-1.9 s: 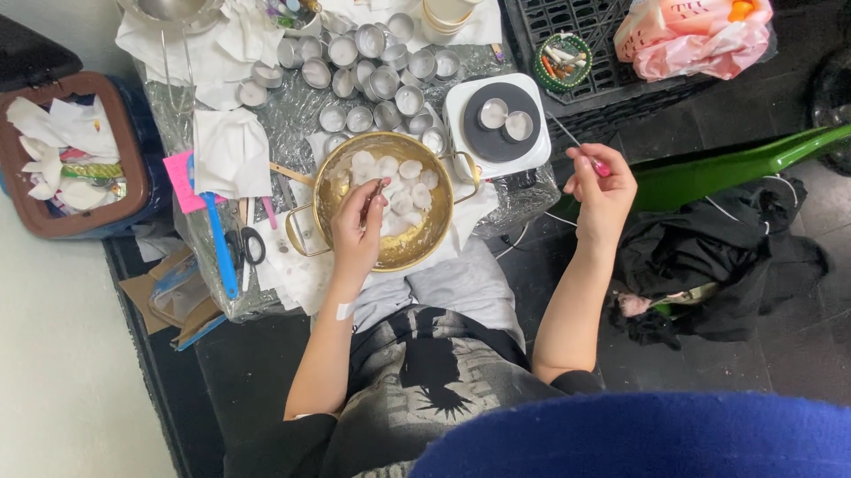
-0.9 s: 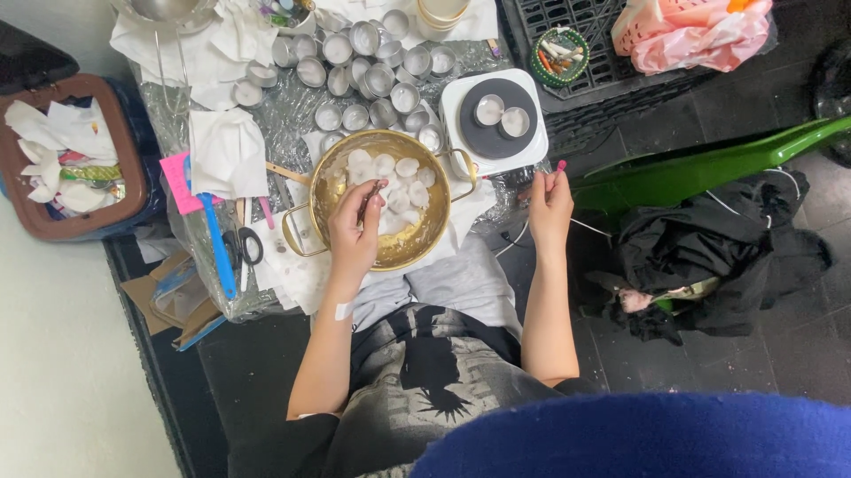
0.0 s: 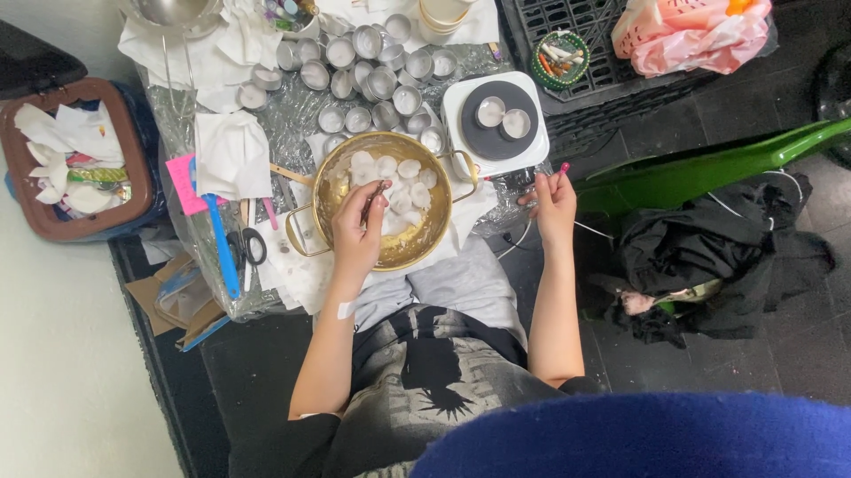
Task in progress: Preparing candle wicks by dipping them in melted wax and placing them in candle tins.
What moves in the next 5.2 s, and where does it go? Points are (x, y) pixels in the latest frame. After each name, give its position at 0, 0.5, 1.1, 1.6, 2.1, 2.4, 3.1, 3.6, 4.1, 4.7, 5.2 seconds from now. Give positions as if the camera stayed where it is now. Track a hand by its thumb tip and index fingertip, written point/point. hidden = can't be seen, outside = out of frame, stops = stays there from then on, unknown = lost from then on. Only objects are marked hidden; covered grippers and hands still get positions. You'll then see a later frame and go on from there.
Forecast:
pink-handled metal pick: (556, 177) (556, 176) (601, 142) (560, 118) (547, 115) (566, 114) (520, 107) (527, 107) (594, 168) (557, 179) (556, 180)
right hand: (540, 174)/(548, 191) (539, 174)/(548, 191) (602, 145)/(584, 154) (558, 111)/(557, 103) (543, 111)/(540, 107) (563, 107)/(565, 97) (517, 100)/(520, 94) (521, 103)/(525, 98) (596, 164)/(574, 176) (534, 182)/(546, 194) (533, 182)/(545, 195)

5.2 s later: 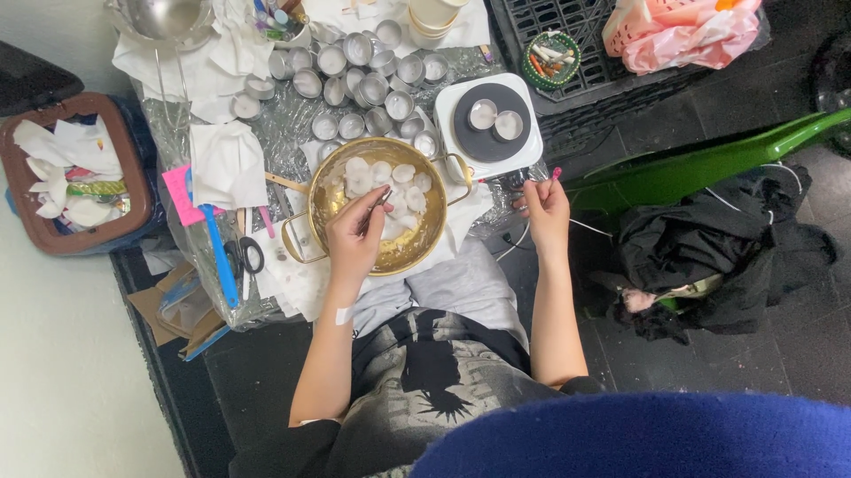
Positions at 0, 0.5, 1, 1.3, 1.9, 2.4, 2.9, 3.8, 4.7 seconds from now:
pink-handled metal pick: (551, 181) (553, 181) (553, 180) (553, 181) (548, 183) (573, 183) (563, 121) (541, 119) (525, 98)
right hand: (528, 183)/(540, 196) (527, 184)/(542, 196) (525, 184)/(541, 195) (524, 184)/(540, 195) (511, 188)/(532, 183) (575, 180)/(555, 189) (554, 111)/(561, 102) (533, 110)/(536, 105) (518, 85)/(514, 82)

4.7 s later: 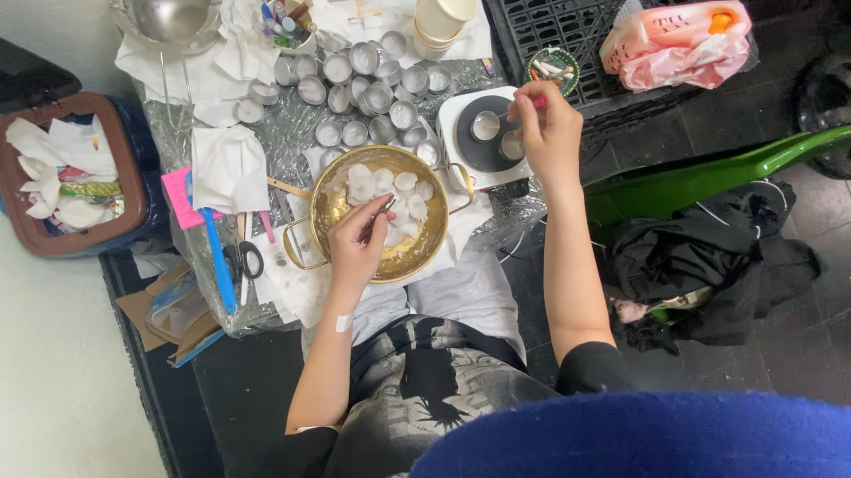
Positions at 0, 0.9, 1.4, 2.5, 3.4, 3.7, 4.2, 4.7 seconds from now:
pink-handled metal pick: (528, 109) (523, 112) (517, 115) (527, 118) (468, 184) (425, 212) (436, 222) (441, 218)
metal tweezers: (382, 211) (382, 210) (383, 210) (458, 124) (395, 189) (380, 214) (389, 230) (394, 228)
left hand: (384, 215)/(389, 195) (384, 215)/(390, 195) (383, 215)/(390, 195) (451, 129)/(454, 120) (400, 193)/(398, 184) (382, 221)/(377, 209) (395, 232)/(391, 223) (398, 235)/(390, 226)
right hand: (522, 96)/(518, 94) (518, 99)/(515, 99) (517, 105)/(513, 102) (522, 108)/(520, 107) (463, 181)/(461, 173) (400, 220)/(410, 203) (412, 225)/(412, 220) (426, 215)/(424, 215)

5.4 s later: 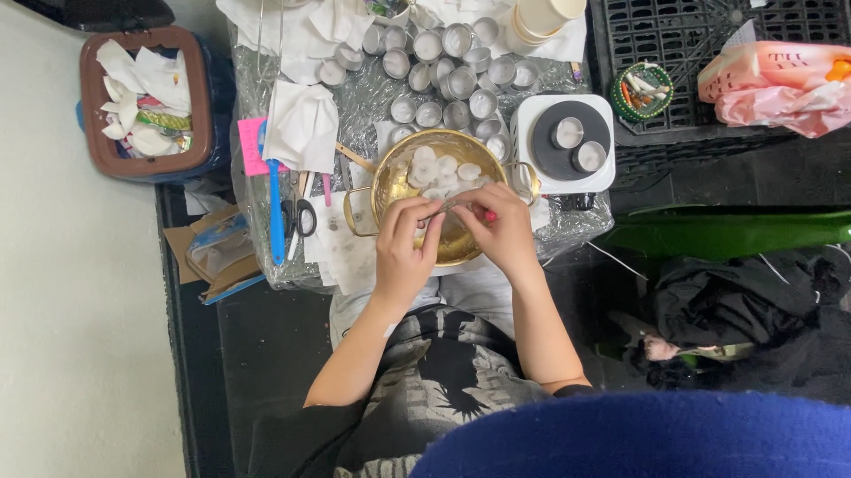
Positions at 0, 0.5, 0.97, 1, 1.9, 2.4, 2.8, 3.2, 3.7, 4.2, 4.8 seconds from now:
pink-handled metal pick: (476, 210) (484, 214) (484, 215) (484, 215) (485, 208) (493, 194) (528, 197) (622, 147) (596, 126) (593, 128) (588, 137)
metal tweezers: (433, 212) (443, 207) (444, 212) (444, 212) (425, 205) (452, 179) (542, 115) (551, 128) stops
left hand: (441, 214)/(437, 203) (441, 218)/(440, 206) (434, 226)/(436, 213) (433, 226)/(435, 213) (424, 216)/(419, 199) (448, 190)/(452, 172) (528, 115)/(537, 102) (532, 135)/(548, 121) (533, 136)/(546, 119) (536, 136)/(548, 120) (527, 135)/(541, 123)
right hand: (458, 209)/(460, 201) (459, 209)/(462, 193) (464, 210)/(460, 201) (464, 210)/(460, 201) (478, 191)/(461, 195) (497, 194)/(483, 181) (524, 197)/(514, 182) (632, 145)/(631, 135) (594, 119)/(591, 116) (592, 123)/(588, 118) (584, 134)/(580, 128)

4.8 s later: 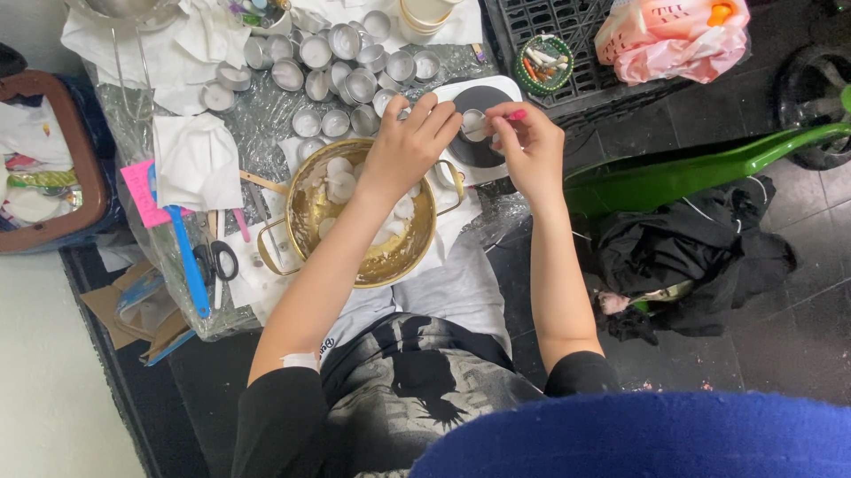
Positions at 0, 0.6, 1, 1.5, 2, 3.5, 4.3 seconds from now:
pink-handled metal pick: (500, 119) (505, 117) (517, 113) (500, 118) (508, 98) (523, 111) (520, 125)
right hand: (495, 117)/(491, 112) (501, 115)/(495, 114) (517, 106)/(510, 103) (499, 115)/(487, 109) (507, 93)/(500, 94) (523, 102)/(526, 97) (519, 117)/(522, 112)

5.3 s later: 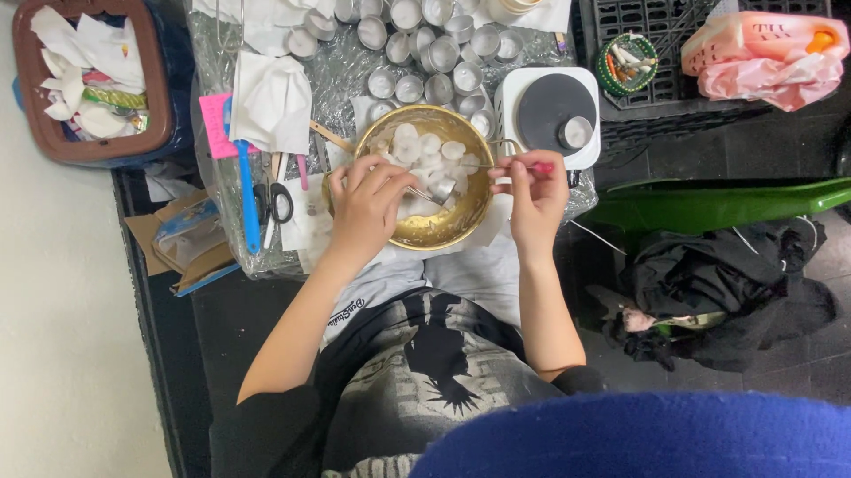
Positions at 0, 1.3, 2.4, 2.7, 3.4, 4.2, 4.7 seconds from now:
pink-handled metal pick: (519, 167) (485, 212) (615, 149) (603, 136) (602, 142) (598, 153) (603, 145)
metal tweezers: (416, 191) hidden (388, 191) stops
small aluminum tealight tin: (443, 193) hidden (362, 69) stops
left hand: (402, 193)/(412, 185) (354, 105)/(365, 82) (389, 197)/(391, 186) stops
right hand: (517, 163)/(522, 158) (488, 209)/(490, 204) (622, 142)/(618, 136) (608, 129)/(602, 124) (605, 136)/(602, 131) (604, 151)/(601, 134) (609, 139)/(605, 130)

